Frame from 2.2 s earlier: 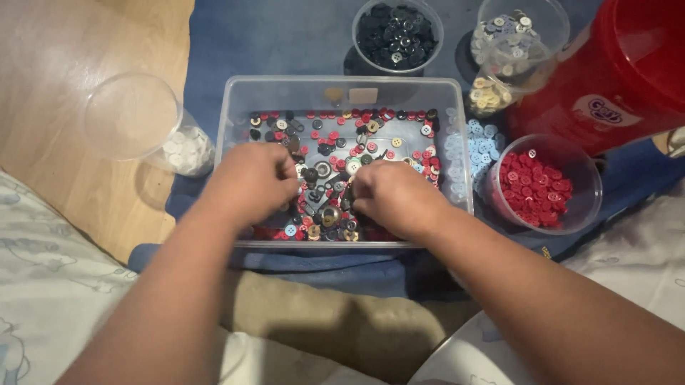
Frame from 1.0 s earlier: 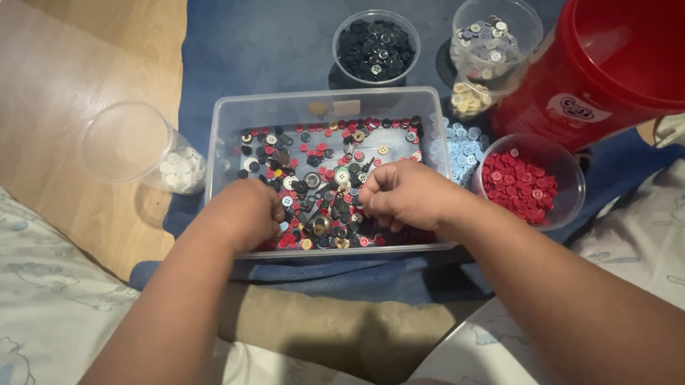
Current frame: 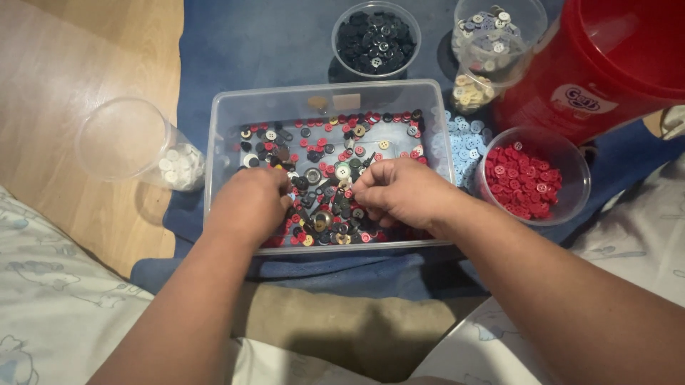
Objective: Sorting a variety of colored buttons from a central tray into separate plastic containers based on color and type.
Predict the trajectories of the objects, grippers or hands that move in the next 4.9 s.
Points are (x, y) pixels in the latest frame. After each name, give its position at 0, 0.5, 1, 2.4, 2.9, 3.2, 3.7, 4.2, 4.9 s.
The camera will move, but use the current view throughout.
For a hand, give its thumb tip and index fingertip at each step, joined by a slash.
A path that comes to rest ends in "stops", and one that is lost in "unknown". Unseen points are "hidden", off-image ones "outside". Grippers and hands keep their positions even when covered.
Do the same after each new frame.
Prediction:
light blue button: (332, 193) (360, 171) hidden hidden hidden hidden hidden hidden hidden
light blue button: hidden hidden hidden hidden hidden hidden (401, 192) (458, 136) hidden
left hand: (282, 198)/(284, 193) (350, 180)/(355, 180) (472, 139)/(469, 146) (397, 183)/(398, 188) (405, 160)/(398, 169) (394, 175)/(391, 184) (394, 199)/(398, 197) (405, 154)/(421, 148) (403, 163)/(401, 155)
right hand: (360, 198)/(360, 200) (365, 177)/(364, 177) (491, 128)/(487, 116) (451, 154)/(445, 150) (415, 176)/(416, 178) (417, 183)/(415, 184) (433, 181)/(420, 184) (467, 148)/(464, 147) (476, 142)/(471, 132)

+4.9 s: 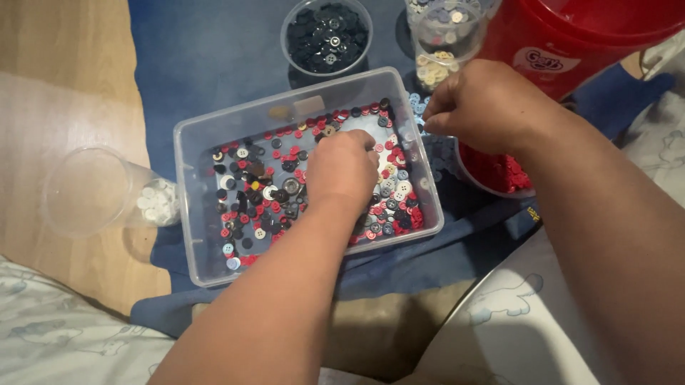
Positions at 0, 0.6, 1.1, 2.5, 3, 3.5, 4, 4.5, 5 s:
left hand: (370, 158)/(369, 150) (401, 132)/(392, 84) (368, 184)/(364, 177) (384, 151)/(390, 143) (371, 134)/(351, 106) (370, 181)/(374, 168) (381, 162)/(387, 157) (389, 178)/(398, 175) (387, 192)/(393, 172)
right hand: (437, 125)/(432, 114) (398, 119)/(408, 119) (439, 131)/(439, 119) (400, 144)/(386, 131) (436, 62)/(432, 52) (457, 59)/(452, 38) (422, 106)/(414, 90) (420, 114)/(410, 101) (410, 140)/(400, 131)

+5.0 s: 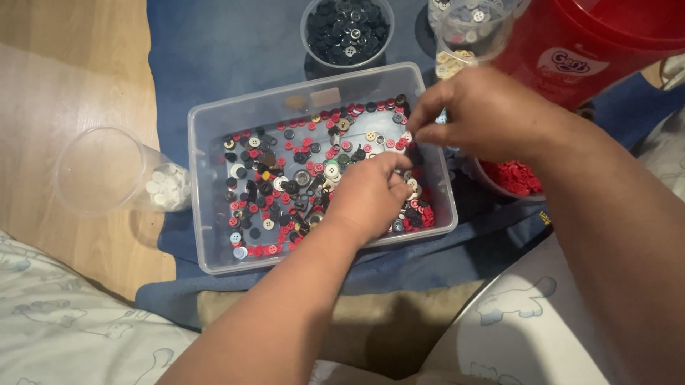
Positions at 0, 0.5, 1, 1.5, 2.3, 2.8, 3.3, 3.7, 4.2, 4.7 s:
left hand: (400, 190)/(407, 170) (405, 179)/(402, 149) (396, 187)/(392, 184) (399, 162)/(397, 166) (410, 167)/(403, 168) (383, 151)/(378, 150) (369, 152)/(369, 153) (415, 200)/(402, 191) (400, 196)/(396, 186) (394, 191)/(388, 189)
right hand: (427, 138)/(417, 129) (421, 168)/(419, 164) (426, 167)/(420, 162) (430, 160)/(422, 158) (424, 156)/(414, 161) (424, 139)/(410, 132) (422, 144)/(408, 133) (421, 143)/(408, 134) (423, 142)/(411, 141) (417, 147)/(406, 146)

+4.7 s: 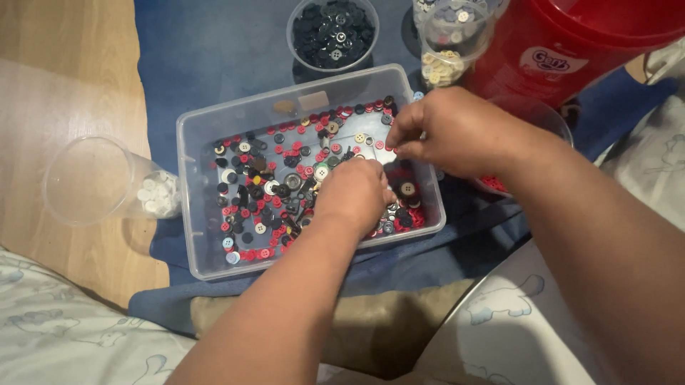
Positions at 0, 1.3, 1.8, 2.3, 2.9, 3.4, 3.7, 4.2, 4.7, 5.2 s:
small bunch of white buttons: hidden (304, 218) (301, 218) (291, 213) (291, 226) (275, 208) (266, 197) (250, 179) hidden hidden
left hand: (385, 194)/(379, 191) (287, 216)/(310, 200) (299, 214)/(311, 198) (292, 216)/(308, 192) (295, 225)/(311, 201) (315, 215)/(331, 196) (323, 216)/(339, 206) (242, 177)/(248, 144) (46, 180)/(50, 142) (115, 166)/(113, 140)
right hand: (404, 150)/(394, 148) (322, 201)/(310, 199) (314, 207)/(301, 201) (307, 213)/(295, 200) (293, 209)/(302, 207) (310, 194)/(320, 195) (324, 196)/(337, 189) (340, 167)/(344, 170) outside outside

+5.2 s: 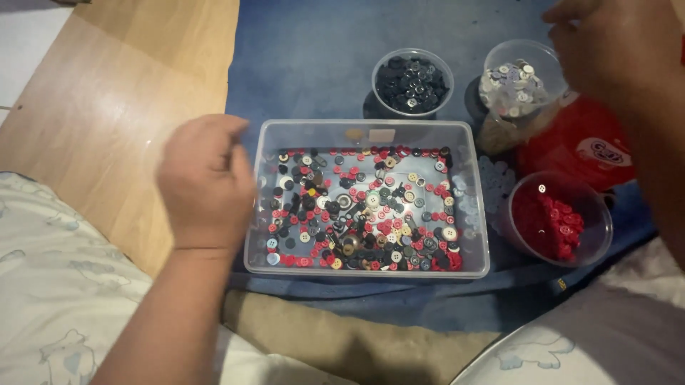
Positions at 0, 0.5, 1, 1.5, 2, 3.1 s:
left hand: (237, 150)/(246, 128) (302, 200)/(314, 179) (318, 219)/(325, 210) (330, 210)/(323, 209) (327, 198)/(327, 208) (380, 209)/(377, 203)
right hand: (567, 25)/(561, 15) (424, 194)/(416, 190) (414, 217)/(409, 216) (383, 200)/(385, 200) (359, 171)/(358, 174) (394, 210)/(380, 197)

